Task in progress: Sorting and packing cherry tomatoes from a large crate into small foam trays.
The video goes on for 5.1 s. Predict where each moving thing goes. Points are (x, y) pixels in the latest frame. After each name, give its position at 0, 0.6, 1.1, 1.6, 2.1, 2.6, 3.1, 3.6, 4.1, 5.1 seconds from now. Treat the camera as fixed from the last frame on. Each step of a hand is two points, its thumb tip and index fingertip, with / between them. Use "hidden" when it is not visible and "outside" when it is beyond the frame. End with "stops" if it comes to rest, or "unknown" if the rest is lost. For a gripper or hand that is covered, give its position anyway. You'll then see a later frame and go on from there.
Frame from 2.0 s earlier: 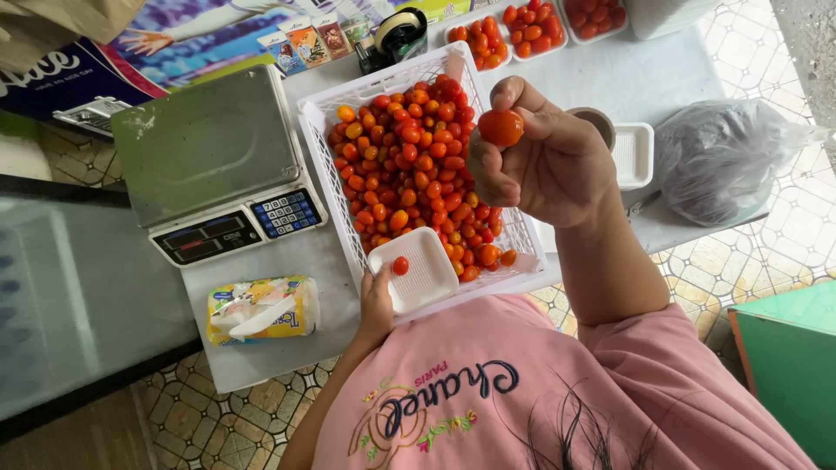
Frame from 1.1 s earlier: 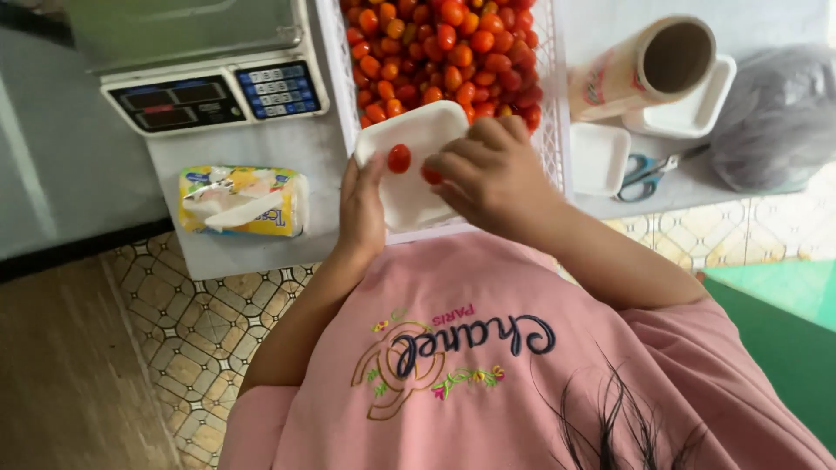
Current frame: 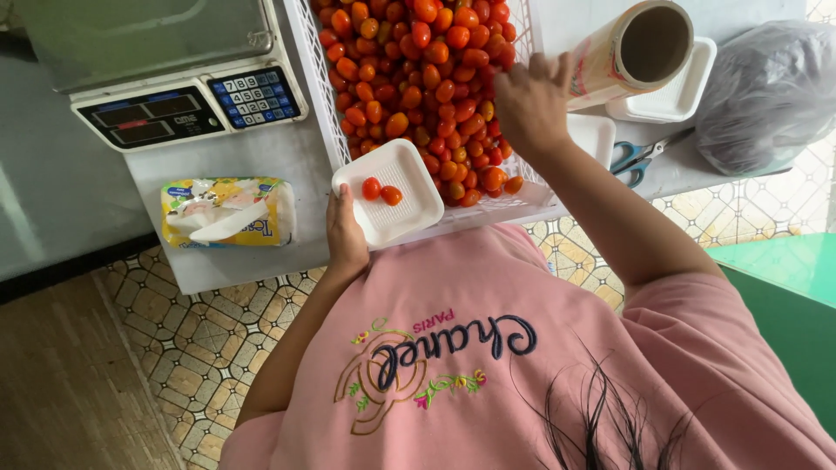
small white foam tray: (388, 193) (407, 196) (406, 196) (405, 195) (404, 194) (405, 193) (400, 175) (394, 184) stops
small red cherry tomato: (371, 188) (391, 190) (389, 190) (388, 190) (387, 189) (389, 188) (387, 171) (376, 181) stops
small orange-red cherry tomato: (391, 195) (410, 199) (407, 199) (408, 198) (407, 196) (408, 196) (409, 178) (395, 193) stops
large oblong red cherry tomato: hidden (526, 79) (568, 35) (618, 50) (616, 55) (589, 72) (422, 165) (395, 170) stops
left hand: (340, 186)/(355, 170) (363, 185)/(377, 172) (360, 188)/(374, 175) (360, 187)/(372, 173) (360, 185)/(374, 170) (361, 185)/(373, 171) (361, 166)/(365, 152) (346, 179)/(357, 161) (350, 182)/(365, 168) (347, 180)/(357, 161)
right hand: (511, 95)/(507, 91) (546, 92)/(543, 48) (586, 61)/(554, 36) (610, 88)/(588, 43) (643, 77)/(602, 65) (625, 84)/(560, 37) (427, 178)/(423, 151) (507, 100)/(504, 100) (491, 89)/(499, 80) (634, 80)/(594, 62)

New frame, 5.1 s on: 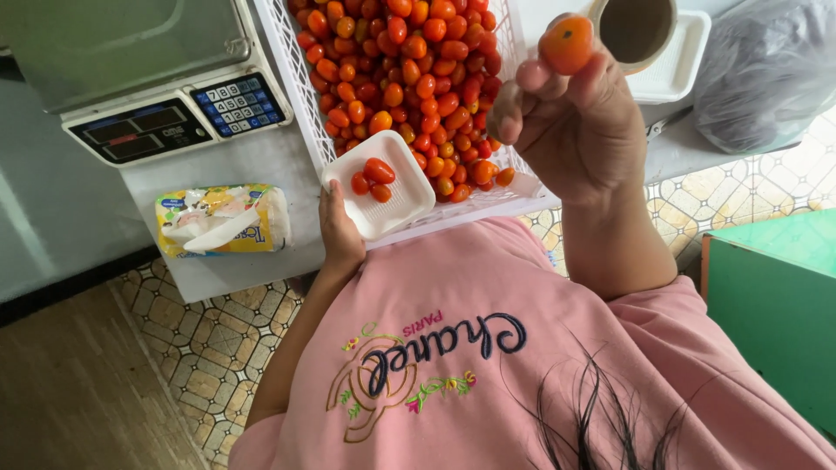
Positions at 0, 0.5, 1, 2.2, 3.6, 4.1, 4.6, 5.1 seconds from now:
small orange-red cherry tomato: (380, 192) (376, 190) (377, 186) (374, 186) (359, 203) stops
slim orange cherry tomato: (566, 44) (548, 51) (498, 99) (393, 195) (388, 202) stops
oval orange-red cherry tomato: hidden hidden hidden hidden (469, 123) (473, 130) (432, 152) (409, 188)
right hand: (594, 66)/(552, 50) (573, 68)/(535, 80) (529, 109)/(498, 95) (390, 206)/(399, 187) (494, 132)/(463, 93) (491, 162)/(470, 109) (422, 171)/(415, 138) (426, 155)/(421, 149)

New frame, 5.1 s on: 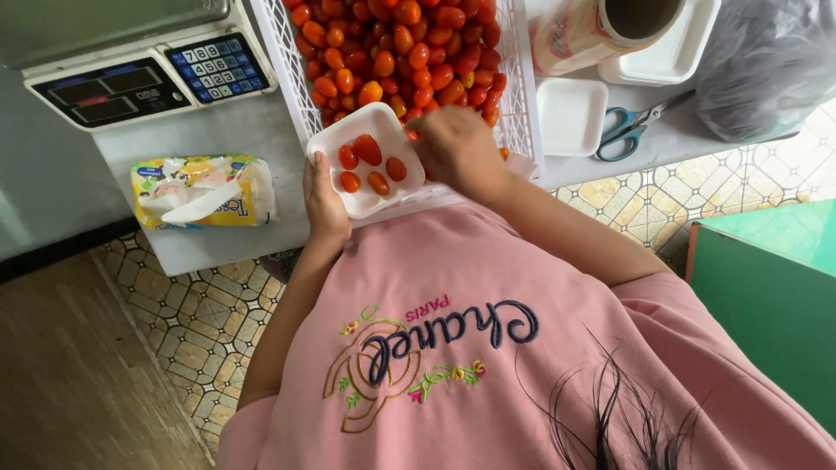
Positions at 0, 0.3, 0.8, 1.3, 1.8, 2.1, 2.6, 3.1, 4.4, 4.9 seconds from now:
plump red cherry tomato: hidden hidden (471, 63) (518, 51) (566, 89) (567, 90) (564, 91) (530, 77) (383, 158) (385, 153)
right hand: (413, 134)/(408, 128) (483, 76)/(467, 65) (487, 72)/(457, 38) (541, 66)/(481, 54) (564, 75)/(530, 78) (565, 78)/(528, 80) (563, 80)/(532, 83) (557, 90)/(534, 52) (386, 159)/(379, 149) (506, 66)/(491, 61)

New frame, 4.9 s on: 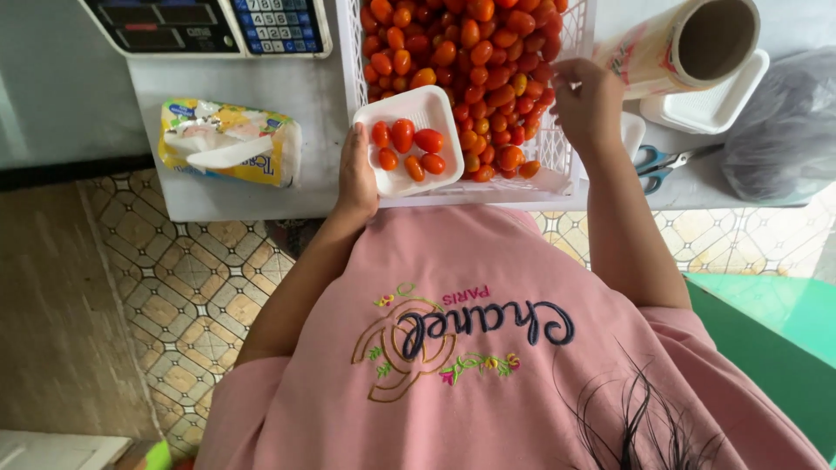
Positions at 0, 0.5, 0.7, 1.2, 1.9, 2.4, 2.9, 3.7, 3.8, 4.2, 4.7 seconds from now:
oblong orange-red cherry tomato: hidden hidden hidden hidden (515, 108) (567, 105) (613, 109) (656, 85) (660, 82) (659, 91) (432, 119)
right hand: (565, 80)/(550, 72) (537, 115)/(535, 87) (538, 108)/(534, 93) (541, 116)/(533, 113) (531, 119)/(516, 91) (584, 125)/(575, 74) (617, 122)/(624, 74) (661, 109)/(618, 108) (666, 105)/(620, 109) (656, 110)/(611, 118) (442, 120)/(453, 123)

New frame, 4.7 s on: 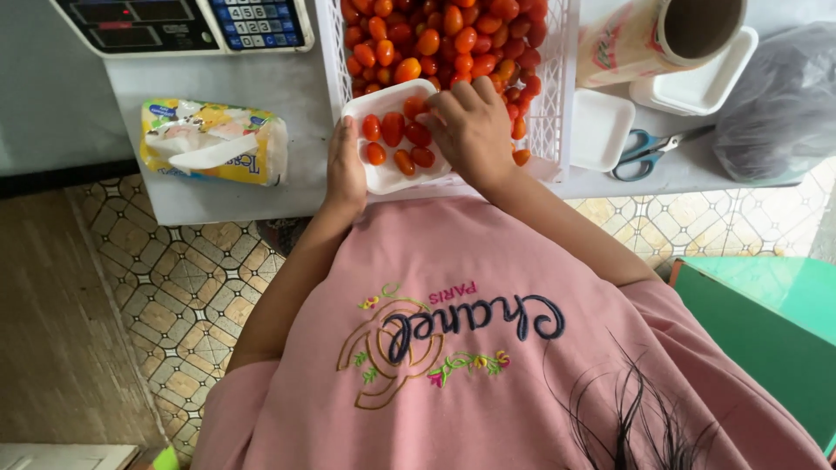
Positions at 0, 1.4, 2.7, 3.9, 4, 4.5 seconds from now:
round orange cherry tomato: hidden hidden hidden (509, 102) (520, 102) (537, 73)
right hand: (424, 108)/(436, 110) (501, 103)/(511, 99) (461, 71)/(453, 42) (523, 98)/(498, 85) (535, 100)/(508, 85) (560, 86)/(526, 82)

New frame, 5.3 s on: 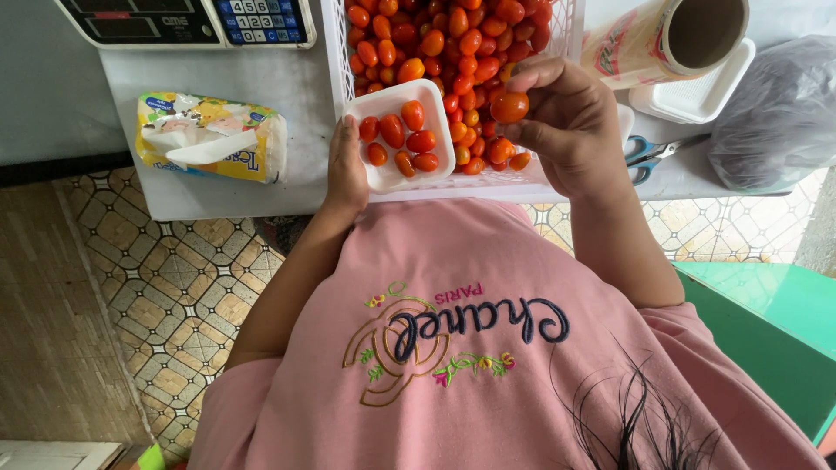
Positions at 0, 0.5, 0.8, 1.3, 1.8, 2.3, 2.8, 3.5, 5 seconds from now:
large oblong red cherry tomato: (392, 131) (391, 129) (379, 128) (375, 126) (376, 126) (375, 126) (376, 129) (382, 131) (382, 137)
plump red cherry tomato: (421, 141) (420, 140) (408, 142) (404, 138) (405, 136) (405, 137) (404, 140) (411, 141) (410, 150)
oblong orange-red cherry tomato: (413, 115) (412, 113) (398, 112) (393, 110) (393, 109) (394, 109) (392, 112) (399, 115) (400, 123)
round orange cherry tomato: (509, 106) (452, 100) (422, 114) (418, 116) (416, 113) (416, 115) (415, 117) (423, 119) (424, 128)
left hand: (346, 118)/(365, 103) (344, 119)/(354, 106) (338, 115)/(364, 100) (332, 115)/(361, 97) (333, 113)/(371, 96) (338, 113)/(386, 99) (336, 115)/(377, 98) (339, 118)/(383, 102) (339, 120)/(391, 107)
right hand: (502, 134)/(517, 90) (452, 118)/(464, 96) (415, 123)/(435, 116) (531, 76)/(521, 69) (513, 105)/(512, 91) (583, 79)/(567, 31) (542, 126)/(528, 121) (491, 121)/(491, 106) (538, 132)/(510, 120)

